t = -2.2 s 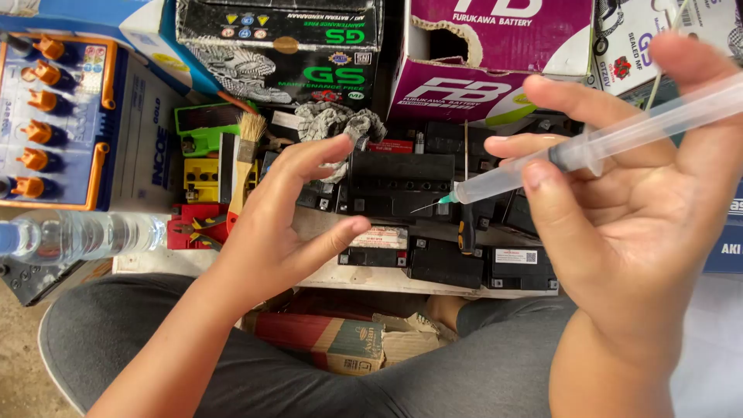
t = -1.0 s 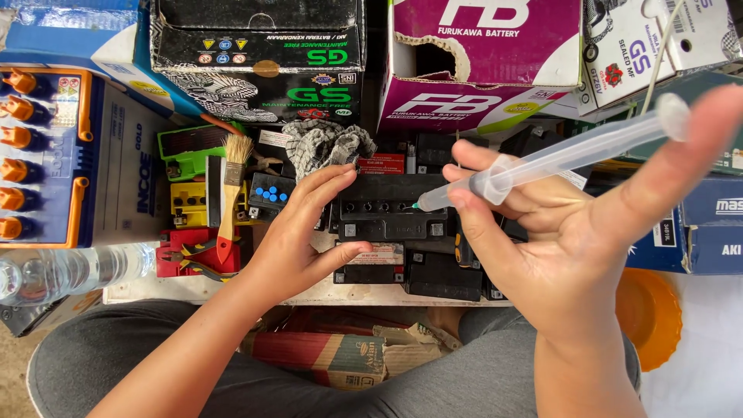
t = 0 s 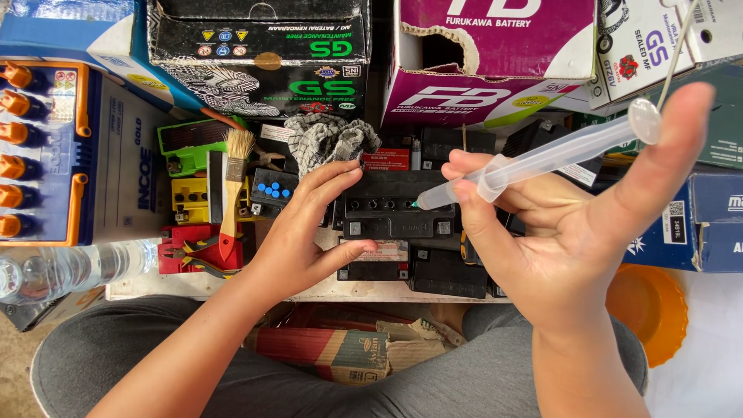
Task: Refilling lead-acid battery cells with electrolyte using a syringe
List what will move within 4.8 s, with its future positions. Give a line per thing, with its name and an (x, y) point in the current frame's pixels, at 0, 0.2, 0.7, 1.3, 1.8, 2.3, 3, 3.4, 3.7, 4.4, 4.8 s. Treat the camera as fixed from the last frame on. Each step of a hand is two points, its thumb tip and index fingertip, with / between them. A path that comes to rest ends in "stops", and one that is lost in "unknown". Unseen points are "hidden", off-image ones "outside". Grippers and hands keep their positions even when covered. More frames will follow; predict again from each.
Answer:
clear plastic syringe with green needle hub: (528, 166) (533, 170) (561, 173) (541, 174) (536, 172) (534, 173) (533, 172) (525, 174) (522, 166) (513, 176) (519, 173)
right hand: (477, 180)/(672, 146) (477, 182)/(690, 139) (502, 176)/(692, 148) (497, 174)/(659, 138) (490, 174)/(672, 132) (492, 177)/(651, 139) (491, 179)/(656, 140) (490, 188)/(616, 139) (489, 181)/(624, 130) (486, 189)/(600, 144) (489, 187)/(616, 139)

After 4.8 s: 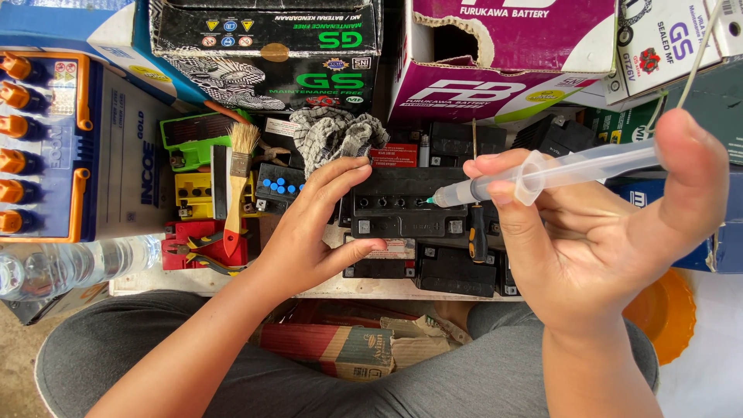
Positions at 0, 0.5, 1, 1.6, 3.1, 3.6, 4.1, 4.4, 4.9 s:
clear plastic syringe with green needle hub: (542, 175) (540, 176) (534, 173) (531, 177) (539, 184) (537, 183) (532, 184) (524, 186) (511, 181)
right hand: (507, 188)/(658, 141) (509, 186)/(648, 144) (501, 188)/(655, 129) (504, 190)/(615, 130) (514, 192)/(647, 149) (520, 193)/(650, 150) (518, 190)/(627, 150) (510, 190)/(614, 152) (489, 191)/(629, 128)

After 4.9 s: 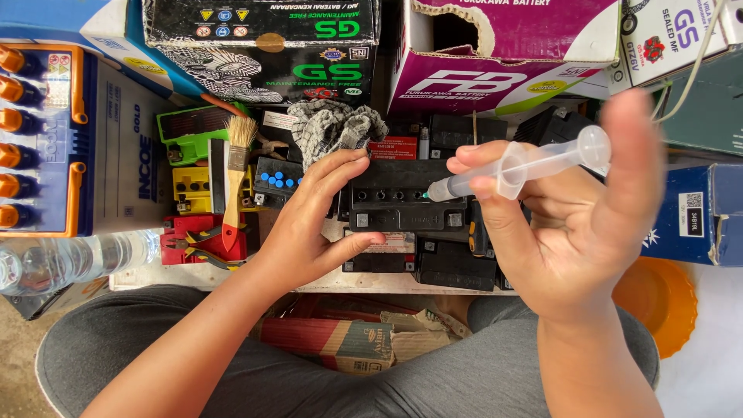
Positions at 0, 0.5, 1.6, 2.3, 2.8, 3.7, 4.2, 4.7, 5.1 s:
clear plastic syringe with green needle hub: (511, 172) (514, 178) (513, 175) (556, 172) (614, 166) (581, 159) (544, 171) (525, 177) (527, 177)
right hand: (488, 183)/(632, 116) (492, 188)/(592, 133) (493, 187)/(598, 124) (540, 176)/(692, 127) (600, 173)/outside (557, 161)/(706, 96) (534, 172)/(621, 127) (526, 170)/(590, 133) (531, 172)/(585, 137)

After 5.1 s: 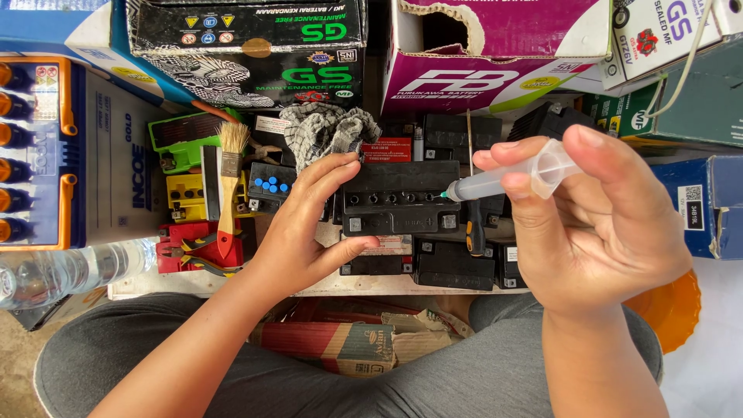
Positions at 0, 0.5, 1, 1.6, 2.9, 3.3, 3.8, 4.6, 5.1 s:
clear plastic syringe with green needle hub: (517, 178) (539, 169) (555, 120) (498, 111) (503, 108) (505, 115) (501, 150) (508, 164) (500, 162)
right hand: (521, 172)/(574, 136) (558, 159)/(610, 118) (586, 100)/(593, 23) (542, 87)/(504, 58) (551, 95)/(495, 94) (557, 104)/(503, 96) (559, 143)/(488, 139) (572, 160)/(486, 169) (556, 156)/(470, 167)

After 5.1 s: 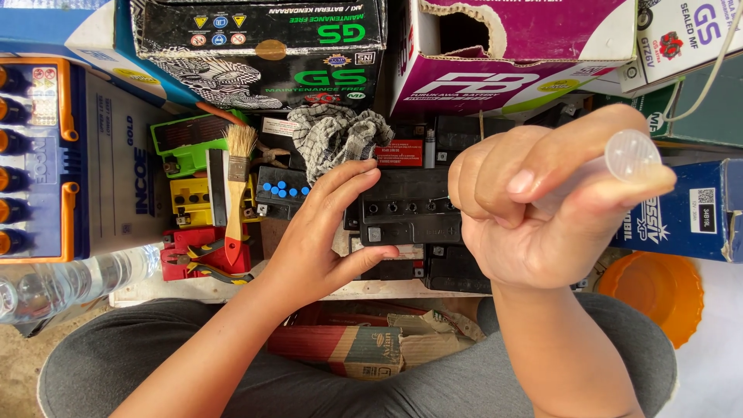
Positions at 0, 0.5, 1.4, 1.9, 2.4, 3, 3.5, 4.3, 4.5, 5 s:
clear plastic syringe with green needle hub: (569, 183) (591, 174) (555, 179) (574, 182) (640, 184) (598, 189) (584, 194) (604, 192) (686, 232) outside
left hand: (394, 254)/(376, 176) (393, 254)/(376, 176) (395, 253)/(376, 175) (393, 254)/(376, 175) (392, 251)/(377, 174) (392, 251)/(377, 175) (394, 251)/(379, 175) (398, 252)/(381, 174) (399, 250)/(384, 174) (451, 334)/(450, 294)
right hand: (647, 183)/(526, 184) (684, 182)/(577, 152) (629, 170)/(539, 157) (673, 187)/(560, 170) outside/(626, 180) (713, 159)/(581, 188) (643, 173)/(574, 180) (647, 224)/(613, 161) (672, 265)/(722, 204) (719, 392)/outside

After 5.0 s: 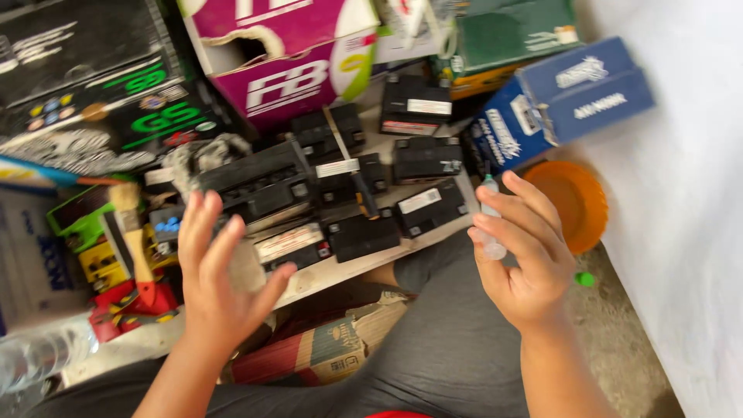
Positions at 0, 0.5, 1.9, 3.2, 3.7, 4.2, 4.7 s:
clear plastic syringe with green needle hub: (491, 217) (605, 232) (575, 216) (568, 215) (568, 213) (563, 204) (556, 205)
left hand: (292, 265)/(241, 223) (552, 301)/(583, 267) (556, 249)/(557, 235) (554, 234)/(558, 234) (563, 229)/(556, 230) (544, 217)/(553, 205) (536, 216)/(547, 193)
right hand: (481, 224)/(482, 216) (582, 248)/(598, 228) (557, 236)/(565, 221) (553, 232)/(554, 235) (556, 230)/(556, 229) (548, 222)/(554, 208) (541, 221)/(546, 207)

